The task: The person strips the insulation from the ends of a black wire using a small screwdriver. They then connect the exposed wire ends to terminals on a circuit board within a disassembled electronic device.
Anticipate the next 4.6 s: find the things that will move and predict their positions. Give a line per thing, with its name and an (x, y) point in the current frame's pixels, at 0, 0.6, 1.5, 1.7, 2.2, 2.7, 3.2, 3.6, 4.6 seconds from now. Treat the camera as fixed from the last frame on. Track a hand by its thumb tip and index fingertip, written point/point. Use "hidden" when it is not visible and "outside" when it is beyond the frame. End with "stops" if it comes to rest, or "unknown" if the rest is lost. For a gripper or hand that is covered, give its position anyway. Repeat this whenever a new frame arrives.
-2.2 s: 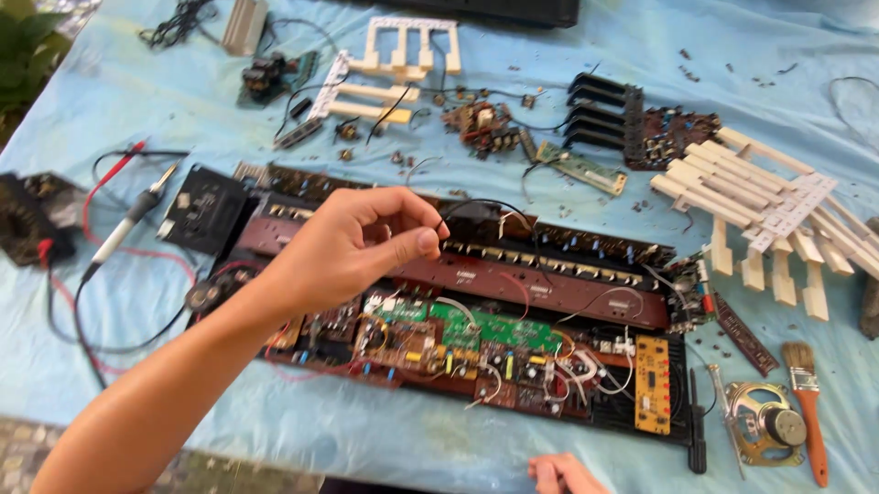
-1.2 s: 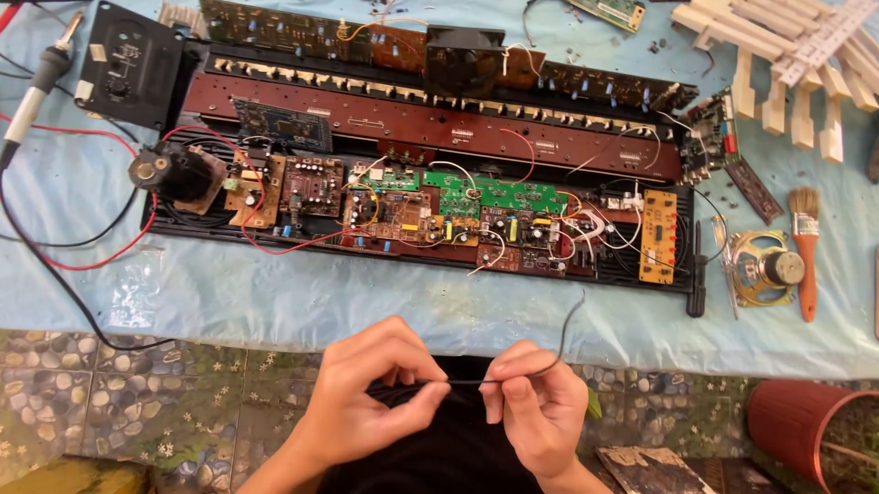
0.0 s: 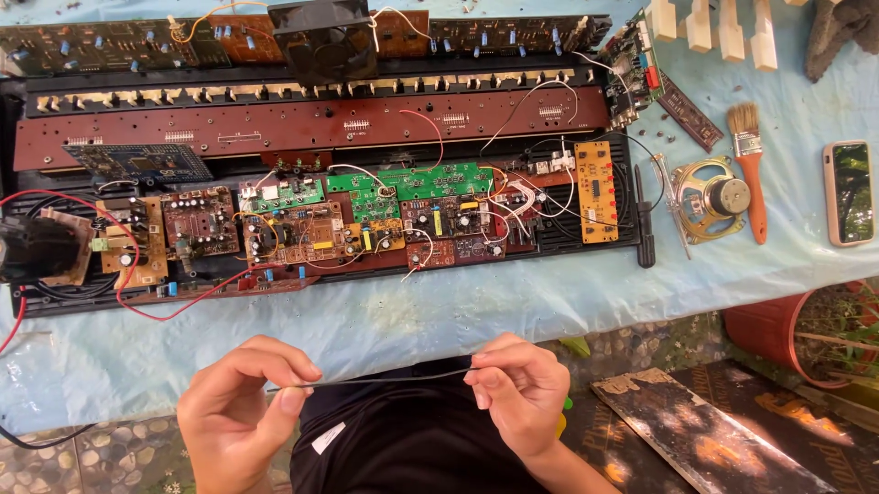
black wire: (385, 380) (404, 415) (397, 352) (412, 349) (436, 349) (430, 347) (446, 320) (440, 314) (430, 315)
small clear-handled screwdriver: (673, 204) (673, 204) (673, 204) (673, 204) (673, 204) (673, 204) (679, 199) (715, 217) (559, 311)
left hand: (305, 397)/(294, 386) (277, 400)/(283, 384) (444, 360)/(452, 340) (458, 363)/(465, 344) (471, 366)/(477, 356) (473, 359)/(479, 348) (481, 340)/(496, 321) (475, 339)/(493, 315) (465, 318)/(484, 316)
right hand: (480, 371)/(481, 365) (453, 378)/(453, 362) (582, 325)/(569, 315) (568, 325)/(557, 316) (501, 334)/(495, 317) (495, 351)/(495, 350) (702, 186)/(705, 172) (733, 184)/(735, 173) (631, 308)/(561, 324)

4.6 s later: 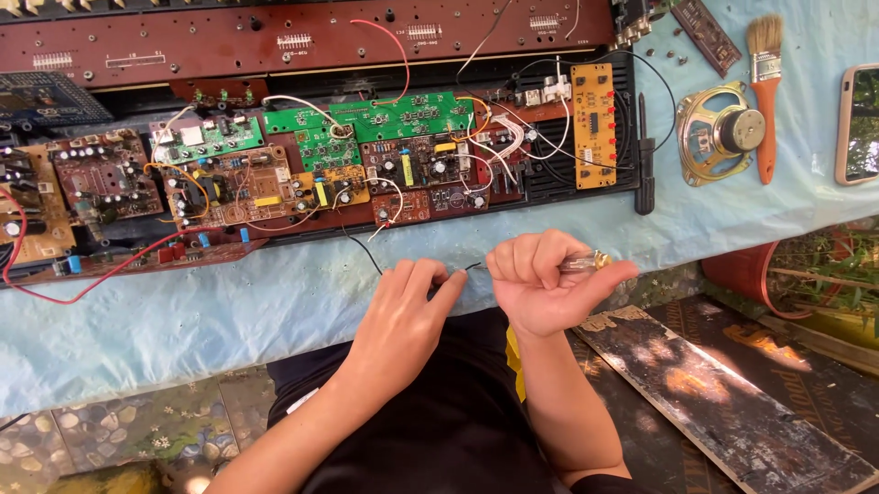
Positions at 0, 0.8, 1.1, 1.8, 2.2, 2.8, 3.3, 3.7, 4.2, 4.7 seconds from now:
small clear-handled screwdriver: (547, 268) (545, 273) (538, 277) (524, 283) (527, 282) (524, 291) (513, 305) (508, 294) (547, 276) (538, 279)
right hand: (635, 269)/(552, 286) (639, 290)/(553, 288) (625, 302)/(541, 296) (608, 321)/(523, 305) (613, 311)/(526, 300) (596, 339)/(521, 310) (574, 371)/(509, 322) (571, 355)/(499, 310) (628, 307)/(548, 290) (616, 319)/(532, 296)

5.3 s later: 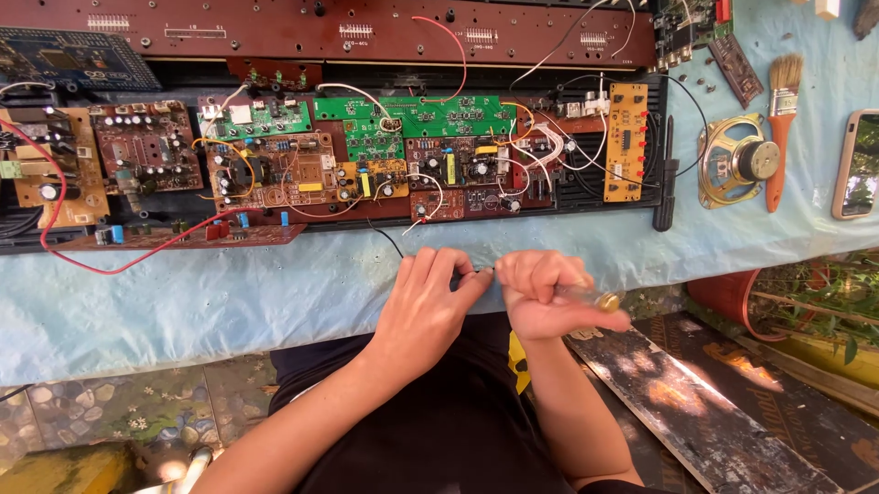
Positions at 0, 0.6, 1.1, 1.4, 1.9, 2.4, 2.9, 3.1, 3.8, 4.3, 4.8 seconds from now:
small clear-handled screwdriver: (552, 285) (570, 278) (556, 287) (544, 299) (572, 284) (566, 282) (565, 283) (564, 282) (541, 285) (560, 269) (560, 275)
right hand: (628, 329)/(546, 303) (653, 305)/(571, 291) (628, 335)/(550, 307) (605, 360)/(533, 314) (649, 318)/(570, 298) (644, 318)/(563, 297) (643, 322)/(562, 299) (642, 321)/(561, 298) (608, 331)/(528, 300) (640, 297)/(560, 283) (637, 312)/(555, 289)

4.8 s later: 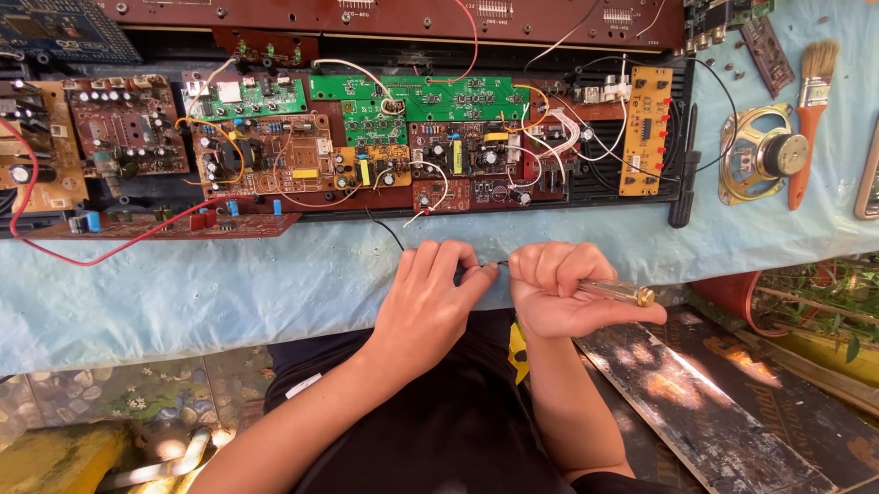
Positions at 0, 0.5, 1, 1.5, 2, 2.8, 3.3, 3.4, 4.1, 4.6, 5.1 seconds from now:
black wire: (423, 265) (425, 264) (430, 262) (429, 263) (435, 279) stops
small clear-handled screwdriver: (573, 281) (573, 284) (558, 292) (613, 284) (556, 306) (550, 298) (602, 271) (595, 275) (577, 282) (570, 290) (541, 297)
left hand: (469, 262)/(488, 271) (470, 260)/(489, 271) (472, 261)/(488, 272) (469, 264)/(493, 270) (479, 279)/(495, 282) (466, 267)/(491, 282) (475, 267)/(491, 278) stops
right hand: (656, 326)/(567, 295) (656, 332)/(566, 300) (633, 345)/(547, 307) (700, 318)/(619, 296) (520, 282)/(515, 277) (517, 268)/(514, 278) (625, 276)/(565, 284) (667, 286)/(580, 289) (657, 319)/(568, 301) (641, 331)/(557, 305) (595, 358)/(522, 313)

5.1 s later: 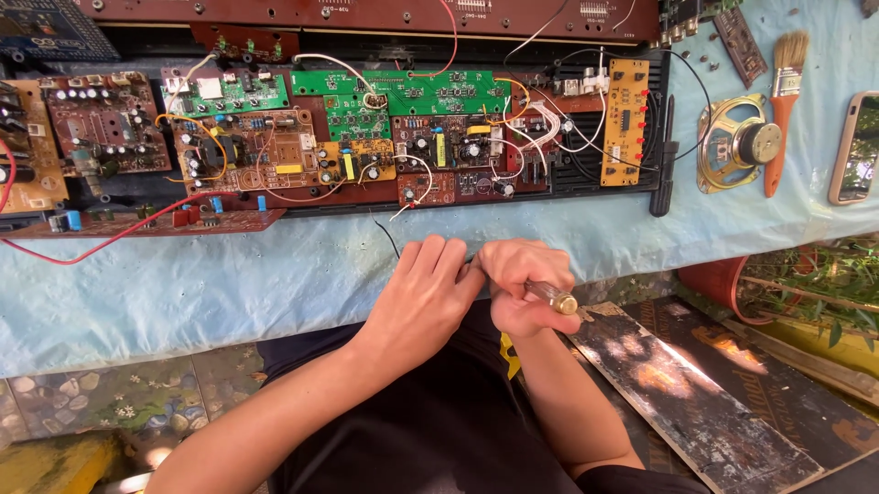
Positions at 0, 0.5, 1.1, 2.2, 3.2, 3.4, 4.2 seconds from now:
small clear-handled screwdriver: (527, 284) (519, 288) (574, 271) (544, 280) (570, 247) (570, 249) (536, 252)
right hand: (580, 339)/(510, 301) (567, 340)/(504, 296) (649, 296)/(572, 285) (606, 322)/(528, 290) (645, 256)/(569, 258) (646, 257)/(569, 262) (596, 271)/(524, 264)

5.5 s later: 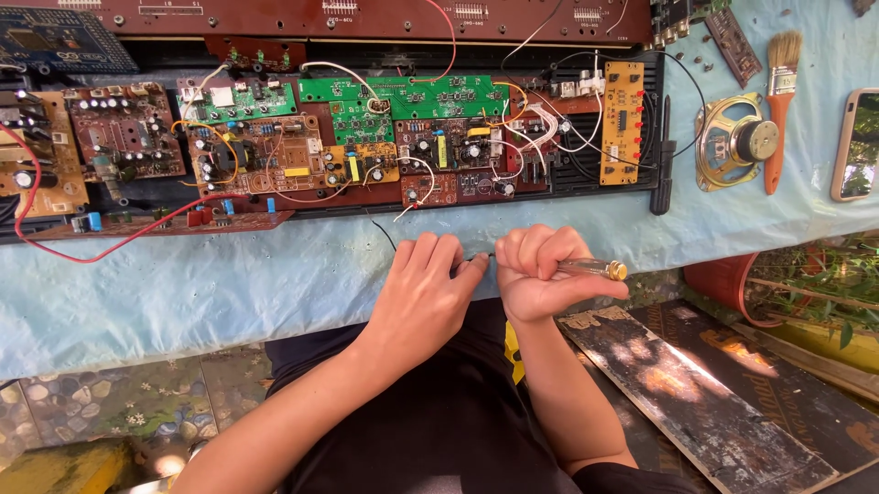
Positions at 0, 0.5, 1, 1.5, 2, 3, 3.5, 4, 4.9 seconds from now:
black wire: (420, 263) (419, 265) (427, 271) (463, 306) (453, 360) (474, 384) (481, 403) (485, 409) (497, 400)
small clear-handled screwdriver: (555, 263) (523, 288) (523, 279) (532, 273) (569, 324) (551, 392) (560, 416) (562, 429) (550, 427)
left hand: (465, 260)/(481, 256) (463, 263)/(476, 262) (478, 274)/(471, 284) (478, 318)/(489, 294) (436, 381)/(448, 361) (448, 374)/(460, 368) (473, 399)/(467, 396) (469, 407)/(469, 419) (476, 414)/(494, 393)
right hand: (627, 295)/(545, 277) (566, 342)/(510, 295) (569, 327)/(510, 287) (581, 315)/(522, 280) (523, 353)/(515, 299) (480, 389)/(489, 375) (486, 403)/(498, 391) (495, 407)/(507, 399) (495, 393)/(501, 401)

